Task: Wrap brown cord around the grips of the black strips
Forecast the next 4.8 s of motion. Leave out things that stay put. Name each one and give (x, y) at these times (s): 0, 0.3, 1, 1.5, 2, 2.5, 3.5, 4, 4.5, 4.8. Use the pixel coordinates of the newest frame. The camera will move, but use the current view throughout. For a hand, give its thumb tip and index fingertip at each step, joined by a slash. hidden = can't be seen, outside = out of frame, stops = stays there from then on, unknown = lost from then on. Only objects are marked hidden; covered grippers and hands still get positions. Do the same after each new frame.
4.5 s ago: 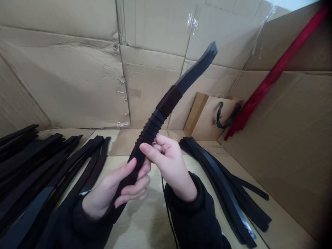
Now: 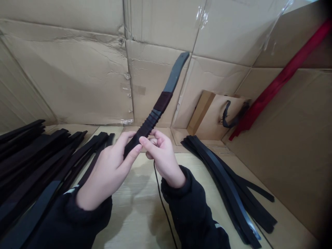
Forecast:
curved black strip: (157, 113) (165, 119) (182, 133) (194, 129) (201, 127) (191, 121) (187, 120) stops
brown cord: (157, 113) (166, 118) (191, 126) (206, 124) (212, 125) (199, 115) (193, 111) (196, 112) (191, 107) (192, 107)
left hand: (140, 146)/(137, 136) (145, 152)/(142, 147) (151, 172)/(146, 154) (150, 156)/(141, 170) (145, 155)/(145, 146) (151, 159)/(148, 149) (157, 162)/(149, 154) (155, 157)/(161, 169) (154, 170)/(155, 183) (158, 157)/(162, 158)
right hand: (139, 138)/(142, 136) (141, 148)/(137, 140) (175, 145)/(164, 136) (176, 131)/(164, 127) (177, 130)/(171, 121) (174, 127)/(169, 123) (175, 126)/(170, 125) (177, 127)/(174, 131) (175, 129)/(167, 125) (174, 127)/(172, 131)

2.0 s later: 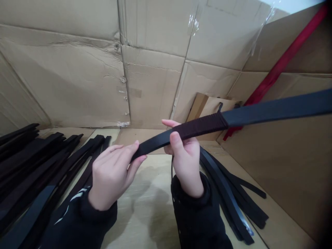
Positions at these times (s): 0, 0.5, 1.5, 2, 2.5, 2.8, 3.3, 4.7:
curved black strip: (191, 129) (183, 123) (179, 122) (176, 123) (175, 121) (177, 121) (176, 125) (177, 127)
brown cord: (200, 127) (189, 118) (184, 114) (186, 115) (181, 111) (182, 110) (187, 116) (189, 113)
left hand: (141, 156)/(140, 148) (146, 160)/(143, 151) (152, 163)/(144, 155) (149, 157)/(155, 170) (149, 170)/(148, 182) (152, 157)/(156, 159) (150, 168)/(155, 186) (149, 154)/(146, 182)
right hand: (168, 132)/(163, 123) (166, 129)/(162, 126) (167, 128)/(164, 127) (169, 129)/(167, 132) (167, 131)/(160, 127) (166, 129)/(165, 133) (170, 132)/(169, 137) (160, 139)/(154, 133)

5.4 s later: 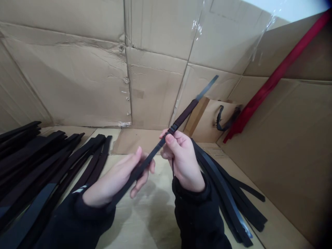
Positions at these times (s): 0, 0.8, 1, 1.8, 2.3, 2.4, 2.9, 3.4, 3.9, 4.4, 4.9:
curved black strip: (175, 126) (181, 124) (181, 122) (164, 118) (177, 127) (182, 126) (182, 123) (173, 117) (159, 112) (170, 119) (174, 116)
brown cord: (183, 116) (187, 113) (186, 113) (170, 111) (185, 118) (189, 116) (190, 114) (178, 109) (163, 104) (179, 110) (178, 104)
left hand: (147, 149)/(149, 176) (158, 158)/(156, 176) (155, 156)/(152, 179) (145, 147)/(150, 161) (149, 153)/(154, 168) (155, 156)/(150, 167) (148, 151)/(155, 171) (148, 153)/(146, 169) (140, 151)/(131, 161) (149, 149)/(144, 170) (151, 154)/(154, 177)
right hand: (165, 134)/(163, 139) (161, 138)/(164, 141) (161, 138)/(161, 140) (156, 137)/(153, 137) (154, 144)/(160, 142) (157, 139)/(165, 142) (161, 144)/(161, 136) (162, 138)/(165, 138) (157, 144)/(159, 154) (156, 136)/(155, 142) (158, 141)/(157, 141)

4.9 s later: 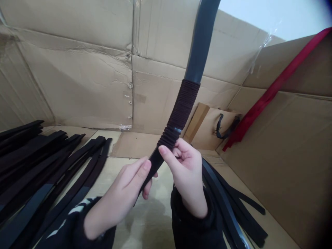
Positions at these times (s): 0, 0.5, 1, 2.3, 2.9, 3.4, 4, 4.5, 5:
curved black strip: (175, 123) (173, 135) (179, 130) (172, 130) (179, 130) (171, 130) (163, 126) (161, 137) (169, 134)
brown cord: (180, 112) (182, 123) (188, 118) (182, 118) (187, 115) (180, 120) (166, 112) (168, 126) (180, 118)
left hand: (152, 159)/(153, 182) (148, 155)/(155, 178) (150, 157)/(153, 184) (151, 153)/(156, 176) (159, 169)/(157, 176) (148, 159)/(157, 179) (147, 153)/(158, 181) (152, 161)/(140, 199) (147, 159)/(146, 197)
right hand: (159, 146)/(159, 147) (160, 143)/(163, 145) (164, 146)/(162, 145) (160, 140)/(160, 147) (158, 148)/(162, 149) (156, 146)/(155, 150) (150, 150)/(152, 155) (147, 158)/(149, 161) (152, 161)/(143, 153)

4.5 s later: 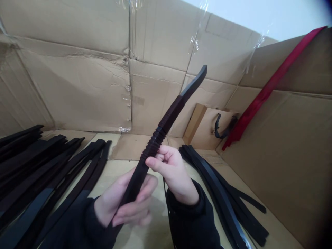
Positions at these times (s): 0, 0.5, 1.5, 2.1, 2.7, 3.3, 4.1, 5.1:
curved black strip: (157, 138) (164, 135) (153, 135) (168, 139) (181, 142) (198, 151) (189, 133) (173, 137)
brown cord: (163, 127) (174, 119) (159, 120) (182, 125) (199, 128) (221, 139) (200, 120) (181, 115)
left hand: (149, 162)/(138, 199) (144, 160)/(143, 197) (139, 153)/(151, 181) (141, 163)/(146, 203) (146, 165)/(140, 191) (144, 188)/(149, 175) (150, 178)/(144, 165) (152, 169)/(170, 176)
right hand: (143, 159)/(146, 162) (147, 161)/(139, 154) (143, 156)/(144, 155) (146, 170)/(142, 158) (140, 182)/(149, 165) (174, 167)/(172, 154) (175, 152)/(165, 140) (169, 145)/(162, 140)

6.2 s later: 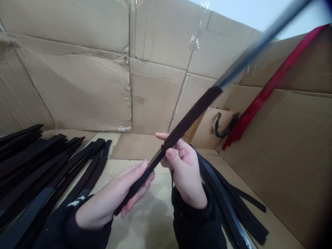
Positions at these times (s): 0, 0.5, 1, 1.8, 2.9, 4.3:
curved black strip: (176, 134) (160, 132) (162, 133) (161, 130) (180, 143) (185, 131)
brown cord: (192, 116) (168, 116) (172, 119) (172, 112) (201, 122) (203, 110)
left hand: (148, 159)/(148, 188) (146, 157)/(149, 184) (147, 158)/(150, 180) (150, 163)/(152, 163) (146, 171)/(160, 168) (150, 173)/(153, 168)
right hand: (162, 147)/(157, 136) (160, 146)/(156, 137) (157, 144)/(157, 139) (156, 152)/(150, 143) (165, 175)/(158, 150) (177, 147)/(175, 155)

